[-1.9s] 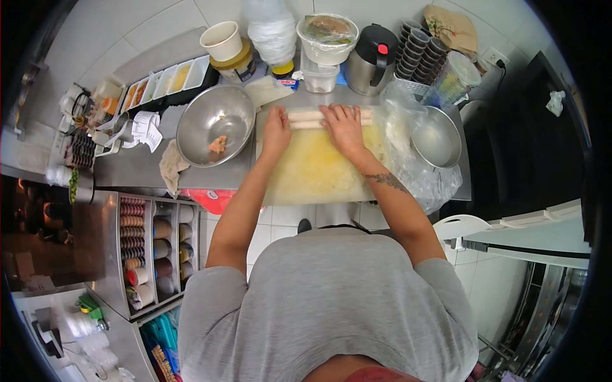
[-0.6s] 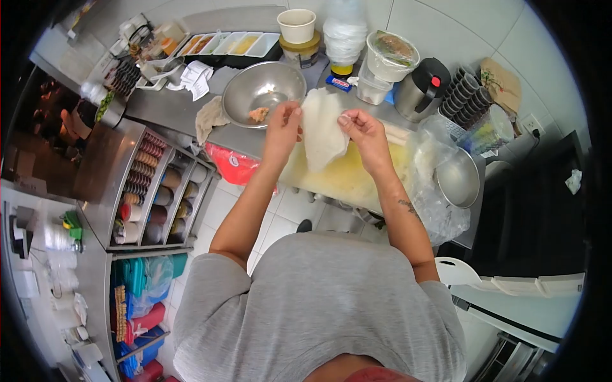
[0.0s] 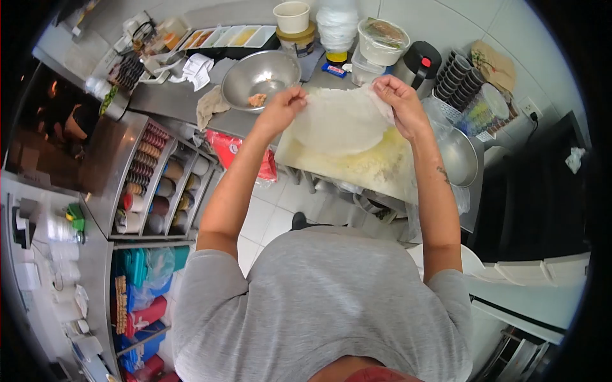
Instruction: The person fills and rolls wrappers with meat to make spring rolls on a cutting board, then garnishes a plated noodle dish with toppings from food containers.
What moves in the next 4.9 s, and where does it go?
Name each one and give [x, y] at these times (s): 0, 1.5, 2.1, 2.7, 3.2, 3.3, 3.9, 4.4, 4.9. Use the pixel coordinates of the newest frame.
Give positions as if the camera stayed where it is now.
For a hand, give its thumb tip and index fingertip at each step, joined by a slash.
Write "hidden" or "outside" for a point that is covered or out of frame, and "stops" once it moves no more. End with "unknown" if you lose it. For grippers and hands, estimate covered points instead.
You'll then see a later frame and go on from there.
thin pale spring roll wrapper: [341, 120] [326, 138] [325, 152] stops
pink minced meat filling: [256, 99] [256, 99] [263, 88] [270, 78] [303, 87] [299, 84] [296, 92] [315, 115] [330, 136]
left hand: [305, 103]/[307, 101] [312, 103]/[315, 98] [273, 80]/[275, 71] [270, 89]/[272, 83] [300, 85]/[299, 88] [301, 79]/[300, 85] [298, 98]/[301, 90] [323, 141]/[328, 134] [325, 145]/[332, 130]
right hand: [377, 84]/[372, 86] [346, 160]/[349, 126] [351, 160]/[356, 145] [348, 150]/[348, 141] [301, 86]/[307, 82] [301, 86]/[304, 82] [342, 88]/[342, 80] [330, 141]/[329, 130] [331, 139]/[334, 124]

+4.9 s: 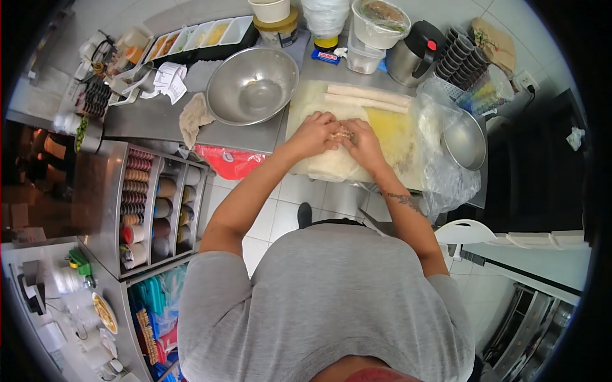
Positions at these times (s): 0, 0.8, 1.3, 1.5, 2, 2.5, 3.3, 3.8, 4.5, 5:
thin pale spring roll wrapper: [333, 156] [333, 156] [333, 156] [333, 156] [333, 156] [333, 156] [332, 148] [339, 141] [341, 134] [336, 137]
left hand: [335, 145]/[340, 128] [319, 134]/[324, 126] [321, 145]/[328, 136] [315, 143]/[321, 132] [325, 146]/[330, 133] [309, 138]/[315, 127] [306, 138]/[310, 131] [323, 141]/[324, 133] [326, 144]/[335, 133] [322, 152]/[329, 144]
right hand: [341, 138]/[342, 122] [342, 137]/[343, 125] [336, 146]/[333, 132] [342, 142]/[341, 127] [339, 146]/[336, 134] [349, 147]/[347, 127] [345, 174]/[344, 169] [358, 155]/[364, 143] [334, 165]/[333, 142] [336, 162]/[337, 145]

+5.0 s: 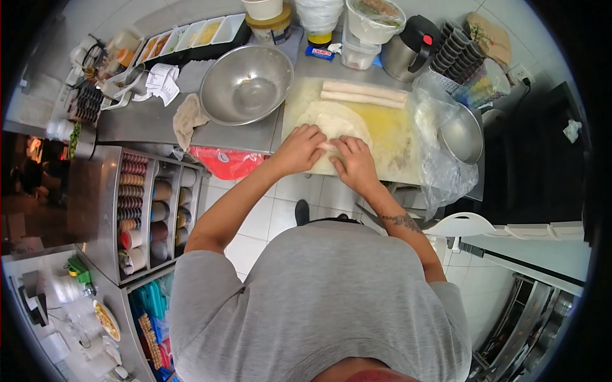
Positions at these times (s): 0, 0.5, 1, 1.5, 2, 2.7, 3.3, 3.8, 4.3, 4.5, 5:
thin pale spring roll wrapper: [333, 134] [335, 135] [335, 134] [338, 134] [349, 152] [385, 131] [402, 154] [388, 163] [390, 137] [387, 141] [393, 152]
left hand: [319, 150]/[326, 142] [325, 154]/[329, 144] [325, 139]/[329, 137] [319, 149]/[334, 141] [356, 130]/[357, 122] [454, 141]/[460, 145] [438, 125]/[438, 124] [391, 143]/[395, 142] [453, 153]/[454, 155] [465, 141]/[467, 140] [375, 121]/[379, 119]
right hand: [334, 160]/[334, 142] [343, 156]/[338, 145] [346, 145]/[342, 137] [347, 152]/[342, 142] [372, 169]/[363, 159] [381, 162]/[381, 149] [395, 178]/[393, 164] [393, 173]/[391, 159] [397, 177]/[402, 165] [396, 181]/[400, 167] [388, 176]/[389, 158]

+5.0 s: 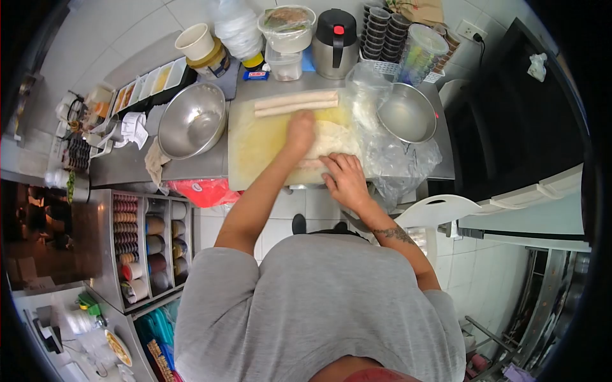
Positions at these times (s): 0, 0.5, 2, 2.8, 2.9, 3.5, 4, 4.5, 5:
thin pale spring roll wrapper: [323, 151] [310, 139] [312, 150] [311, 148] [320, 156] [314, 147] [323, 145] [321, 143] [319, 141]
left hand: [309, 126]/[313, 122] [374, 122]/[380, 120] [295, 141]/[299, 138] [305, 146]/[309, 130] [323, 151]/[328, 132] [310, 170]/[310, 166] [318, 169]/[321, 163] [315, 165]/[317, 159] [309, 158]/[316, 146]
right hand: [327, 176]/[324, 158] [329, 177]/[329, 157] [319, 177]/[312, 160] [326, 163]/[315, 157] [329, 164]/[319, 158] [330, 164]/[325, 154] [338, 161]/[330, 151] [339, 157]/[327, 146] [343, 152]/[328, 142]

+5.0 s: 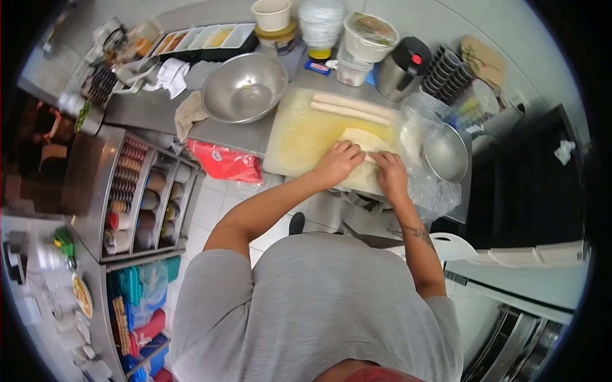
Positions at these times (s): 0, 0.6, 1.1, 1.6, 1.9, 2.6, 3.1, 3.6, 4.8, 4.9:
thin pale spring roll wrapper: [366, 151] [368, 146] [369, 143] [370, 136] [369, 134] [366, 271] outside outside [498, 381] outside
left hand: [352, 164]/[363, 155] [352, 153]/[364, 146] [354, 148]/[364, 141] [355, 140]/[368, 132] [356, 136]/[365, 130] [366, 268]/[369, 265] outside outside [499, 376]/[498, 373] [499, 378]/[499, 376]
right hand: [383, 169]/[374, 154] [382, 161]/[374, 146] [380, 154]/[373, 139] [379, 143]/[375, 129] [373, 141]/[372, 131] [361, 283]/[359, 278] outside/[373, 381] [440, 378]/[438, 375] outside outside

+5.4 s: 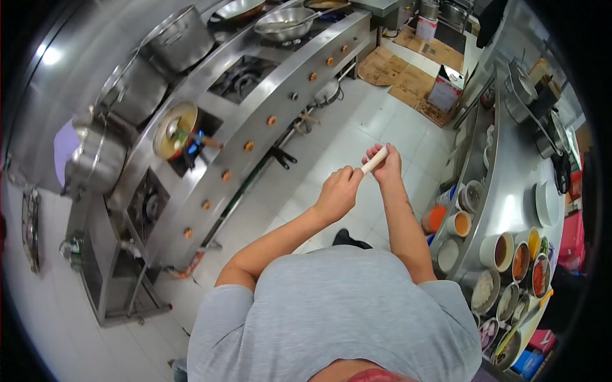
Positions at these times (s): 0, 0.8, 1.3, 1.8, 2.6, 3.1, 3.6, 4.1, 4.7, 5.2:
thin pale spring roll wrapper: [373, 161] outside [327, 0] [331, 4] hidden hidden hidden hidden hidden hidden
left hand: [353, 182]/[355, 174] outside outside [328, 2]/[329, 2] [454, 203]/[459, 215] [480, 379]/outside outside outside unknown
right hand: [388, 145]/[377, 145] [405, 113]/[395, 121] [403, 109]/[398, 117] [400, 121]/[395, 129] [338, 297]/[335, 295] outside unknown

